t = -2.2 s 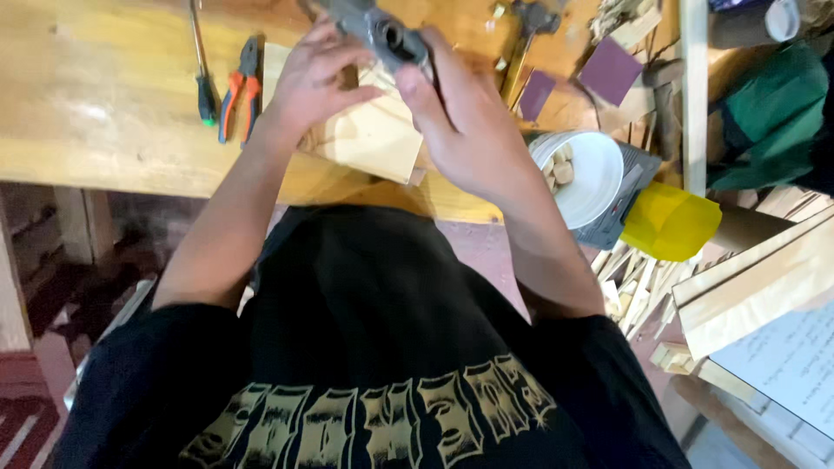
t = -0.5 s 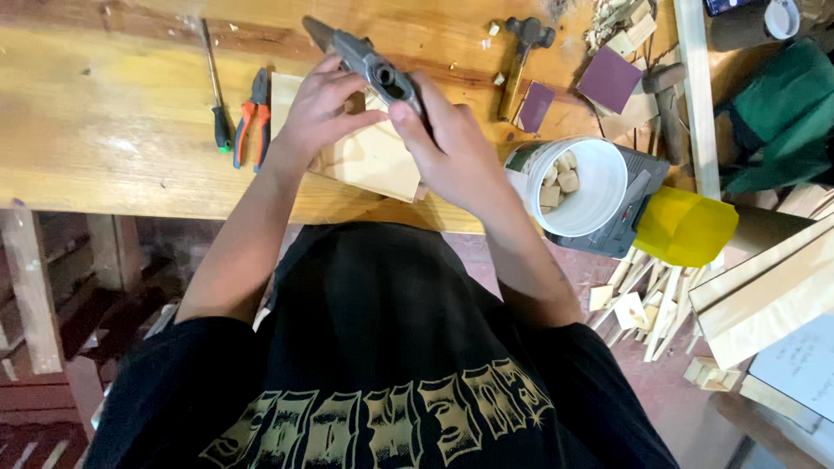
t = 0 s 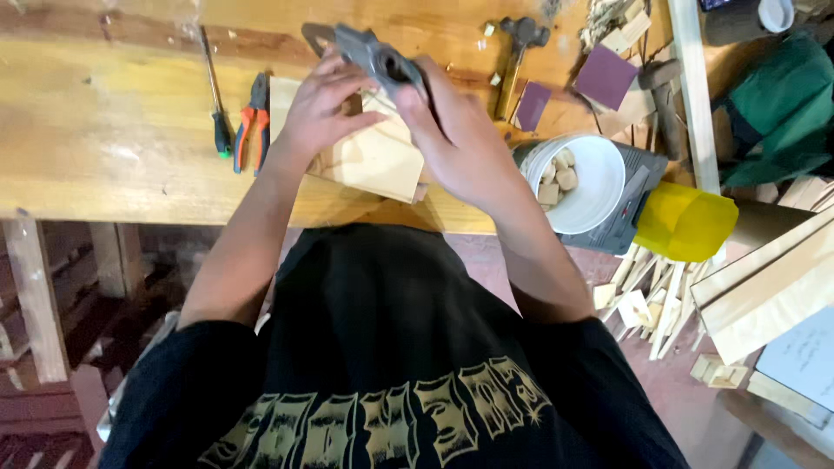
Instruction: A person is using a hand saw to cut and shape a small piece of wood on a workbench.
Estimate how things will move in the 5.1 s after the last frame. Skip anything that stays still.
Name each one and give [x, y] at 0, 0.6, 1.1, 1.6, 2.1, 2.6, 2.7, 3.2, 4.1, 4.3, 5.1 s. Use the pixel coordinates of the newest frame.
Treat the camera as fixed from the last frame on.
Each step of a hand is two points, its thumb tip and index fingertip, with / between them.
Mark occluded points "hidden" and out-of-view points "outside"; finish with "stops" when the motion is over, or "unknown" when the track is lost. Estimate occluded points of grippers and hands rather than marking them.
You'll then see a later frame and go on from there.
hacksaw with grey handle: [371, 59] [378, 55] [393, 63] [372, 73] [373, 54] [372, 23] [383, 19] [420, 12] [656, 137] [658, 143] [555, 120]
small cross-shaped wood piece: [375, 102] [380, 102] [382, 101] [373, 99] [365, 98] [372, 88] [377, 97] [388, 62] [406, 10] [420, 4] [365, 119]
left hand: [384, 121]/[380, 88] [386, 122]/[386, 85] [388, 118]/[387, 83] [385, 116]/[380, 86] [382, 102]/[353, 82] [380, 92]/[354, 91] [380, 94]/[363, 99] [371, 95]/[356, 69] [410, 16]/[408, 2] [413, 12]/outside [390, 164]/[358, 129]
right hand: [394, 95]/[394, 88] [403, 90]/[397, 87] [426, 93]/[418, 86] [369, 85]/[358, 54] [389, 70]/[396, 98] outside/[365, 24] outside/[371, 8] [440, 37]/[412, 39] [663, 296]/[626, 284] [658, 292]/[628, 276] [576, 257]/[566, 218]

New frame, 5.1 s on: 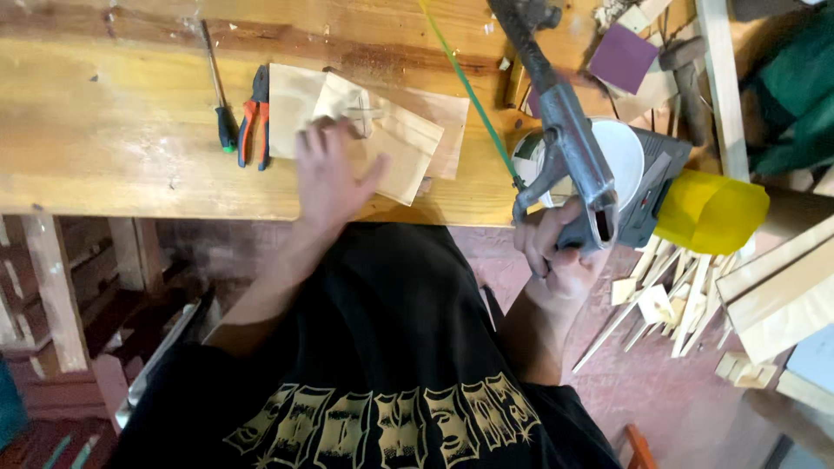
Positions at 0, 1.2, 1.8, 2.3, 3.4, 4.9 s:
hacksaw with grey handle: [554, 111] [482, 87] [417, 71] [407, 59] [353, 38] [355, 40]
small cross-shaped wood piece: [362, 113] [379, 87] [383, 86] [381, 89] [379, 98] [368, 82]
left hand: [389, 159]/[355, 124] [367, 104]/[377, 87] [372, 98]/[376, 83] [367, 94]/[376, 85] [389, 112]/[386, 72] [383, 79]/[345, 70]
right hand: [576, 258]/[566, 216] [507, 191]/[505, 143] [429, 148]/[434, 140] [375, 53]/[389, 63] [357, 42]/[353, 67] [335, 7]/[336, 19]

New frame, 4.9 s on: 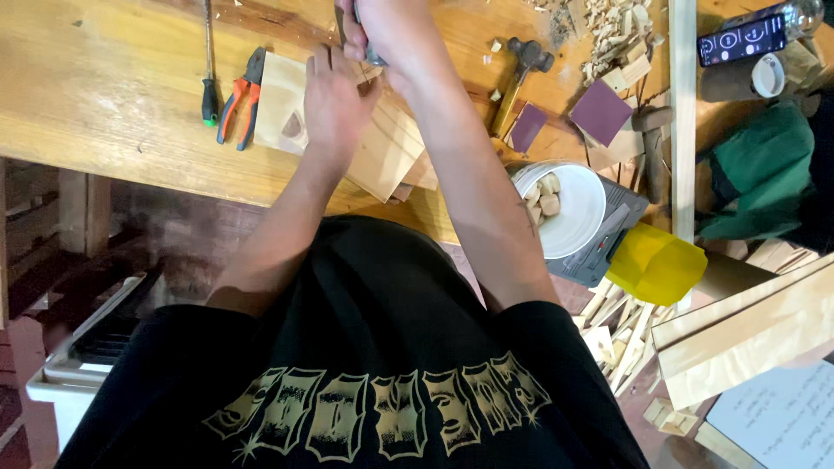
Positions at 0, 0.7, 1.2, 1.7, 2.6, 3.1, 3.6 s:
hacksaw with grey handle: [365, 33] [425, 39] [446, 58] [451, 63] [408, 82] [561, 66] [611, 107]
small cross-shaped wood piece: [369, 78] [350, 95] [357, 101] [374, 93] [369, 76] [411, 63] [387, 74]
left hand: [384, 78]/[348, 62] [346, 98]/[344, 76] [344, 108]/[342, 85] [364, 101]/[361, 89] [380, 112]/[369, 59] [410, 49]/[394, 48] [374, 82]/[398, 65]
right hand: outside/[350, 8] [439, 1]/[436, 23] [469, 8]/[472, 55] [451, 94]/[451, 98] [426, 146]/[441, 162] [566, 138]/[559, 162] [601, 188]/[587, 202]

